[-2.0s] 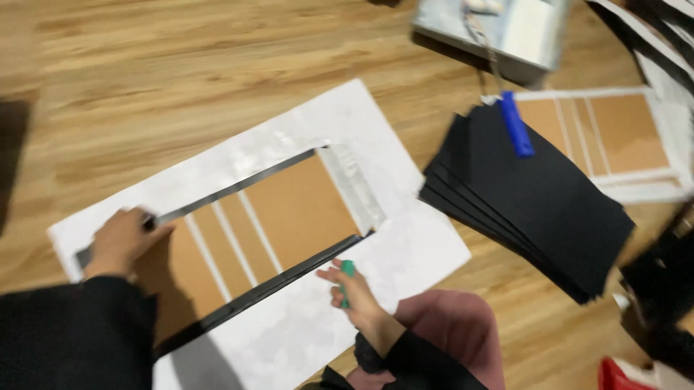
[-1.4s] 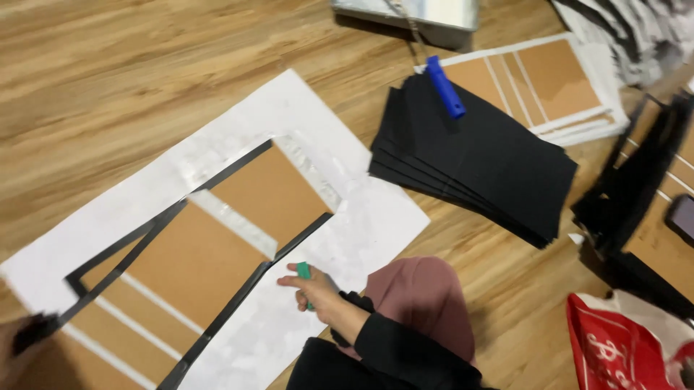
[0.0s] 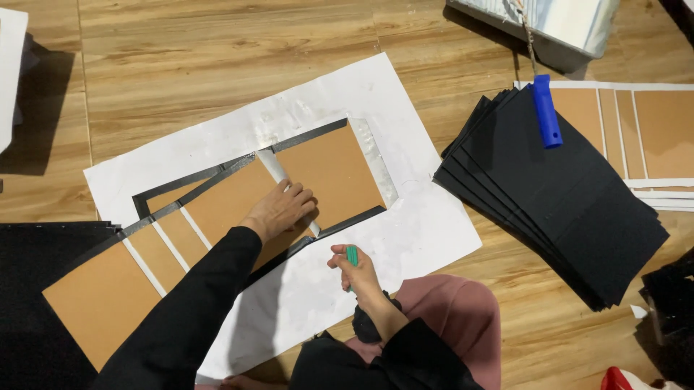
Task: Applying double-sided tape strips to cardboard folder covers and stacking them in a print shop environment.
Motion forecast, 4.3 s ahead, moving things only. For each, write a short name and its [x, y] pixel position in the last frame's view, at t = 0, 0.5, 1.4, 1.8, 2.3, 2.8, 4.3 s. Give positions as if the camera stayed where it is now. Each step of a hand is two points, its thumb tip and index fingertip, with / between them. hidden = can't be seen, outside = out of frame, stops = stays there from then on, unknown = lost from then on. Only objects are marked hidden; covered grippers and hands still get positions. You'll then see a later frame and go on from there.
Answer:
green lighter: [352, 257] [354, 257] [353, 189] [295, 174] [256, 159] [299, 231] [290, 137]
crumpled black cloth: [369, 324] [369, 324] [369, 324] [369, 324] [369, 324] [369, 324] [285, 159]
left hand: [290, 227]/[306, 206] [290, 225]/[299, 208] [282, 222]/[292, 201] [277, 220]/[286, 203] [274, 218]/[277, 210] [277, 218]/[273, 209] [270, 229]/[273, 210]
right hand: [336, 257]/[334, 250] [338, 258]/[336, 250] [351, 184]/[356, 175] [292, 177]/[289, 164] [263, 163]/[259, 157] [302, 230]/[303, 229] [284, 148]/[288, 133]

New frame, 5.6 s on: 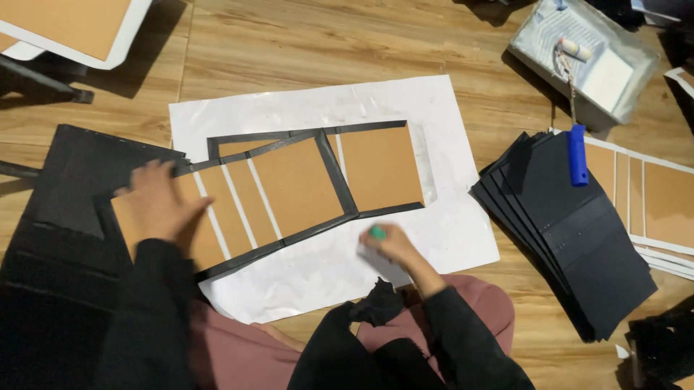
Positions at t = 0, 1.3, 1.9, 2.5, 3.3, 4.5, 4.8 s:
green lighter: [377, 233] hidden [623, 325] [531, 260] [507, 248] [403, 115] [417, 174]
black and tan folder cover: [240, 208] [547, 268] [574, 218] stops
left hand: [213, 202]/[174, 170] [483, 195]/[492, 203] [395, 187]/[440, 168] [416, 180]/[432, 180] [399, 190]/[413, 181] [400, 190]/[407, 181] [399, 189]/[403, 180]
right hand: [360, 238]/[360, 237] [672, 338]/[672, 347] [610, 322]/[622, 315] [507, 257]/[514, 245] [485, 242]/[485, 238] [401, 127]/[402, 121] [416, 181]/[416, 179]

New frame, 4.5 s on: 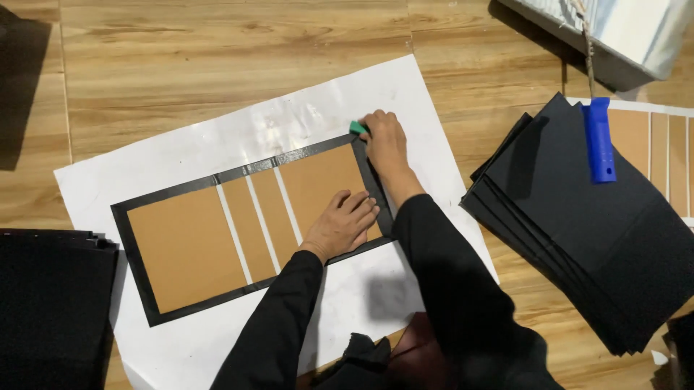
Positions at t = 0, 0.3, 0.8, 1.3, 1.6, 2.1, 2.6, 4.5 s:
green lighter: [358, 129] [383, 208] [389, 254] [348, 137] [373, 231] [476, 303] [476, 303] hidden
black and tan folder cover: [264, 225] [264, 225] [264, 225] [264, 225] [264, 225] [264, 225] [267, 222] [351, 355]
left hand: [367, 227]/[374, 212] [366, 227]/[369, 216] [361, 229]/[364, 207] [346, 232]/[333, 192] [343, 233]/[327, 189] [153, 294]/[123, 291] [162, 282]/[162, 287] unknown
right hand: [362, 136]/[362, 129] [387, 209]/[387, 206] [392, 249]/[392, 240] [355, 141]/[356, 134] [382, 229]/[381, 223] [416, 235]/[412, 222] [381, 217]/[389, 222] outside/[551, 365]

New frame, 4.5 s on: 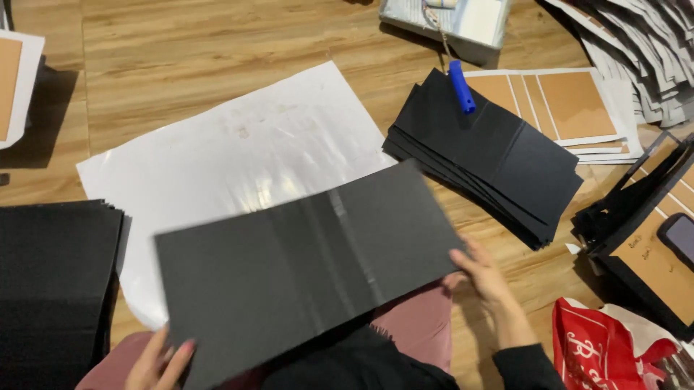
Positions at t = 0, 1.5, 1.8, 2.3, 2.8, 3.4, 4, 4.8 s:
black and tan folder cover: [314, 271] [498, 149] stops
black and tan folder cover: [52, 298] [52, 298] [52, 298] outside [180, 169] [234, 207] [217, 207] [217, 207]
black and tan folder cover: hidden hidden hidden hidden [29, 335] [29, 335] [29, 335] outside
right hand: [452, 253]/[457, 233] [401, 216]/[403, 204] [397, 223]/[405, 202] [381, 209]/[396, 186] [262, 228]/[232, 239] [297, 209]/[299, 217] [285, 271]/[284, 268] [167, 279]/[143, 292]

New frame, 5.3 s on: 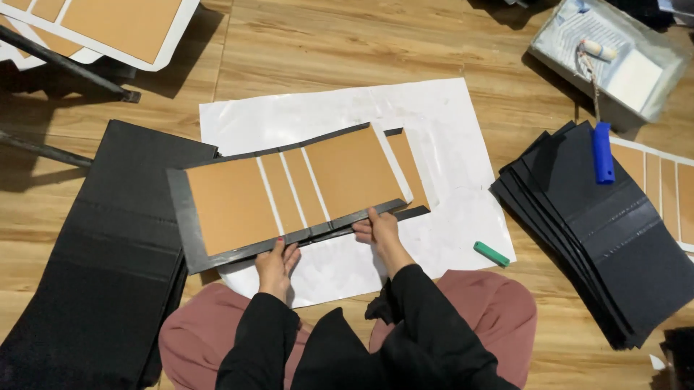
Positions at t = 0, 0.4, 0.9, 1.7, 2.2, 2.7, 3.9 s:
black and tan folder cover: [294, 193] [309, 189] stops
black and tan folder cover: [114, 247] [114, 247] [114, 247] [102, 273] [75, 277] hidden [295, 197]
left hand: [280, 240]/[275, 240] [295, 238]/[298, 241] [190, 230]/[145, 212] [182, 281]/[136, 265] [112, 258]/[100, 237] unknown
right hand: [369, 209]/[369, 214] [383, 214]/[379, 222] [371, 234]/[368, 245] [366, 275]/[361, 276] [367, 272]/[363, 275] [228, 363]/[210, 338] [368, 222]/[368, 230]

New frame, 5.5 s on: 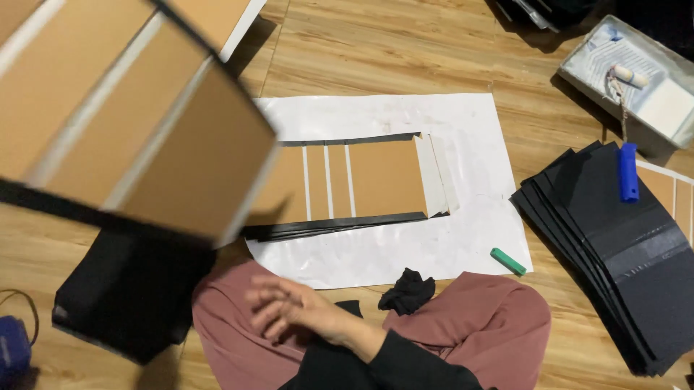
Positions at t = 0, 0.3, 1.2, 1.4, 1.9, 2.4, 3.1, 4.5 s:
black and tan folder cover: hidden [288, 127] [321, 181] stops
black and tan folder cover: [130, 282] [130, 282] [130, 282] [130, 282] [130, 282] [130, 282] [130, 282] [92, 172]
right hand: [285, 302]/[259, 278] [372, 193]/[382, 186] [388, 218]/[394, 217] [388, 218]/[393, 216] [389, 219]/[394, 216] [389, 220]/[393, 217] [390, 221]/[397, 217] [390, 219]/[400, 216]

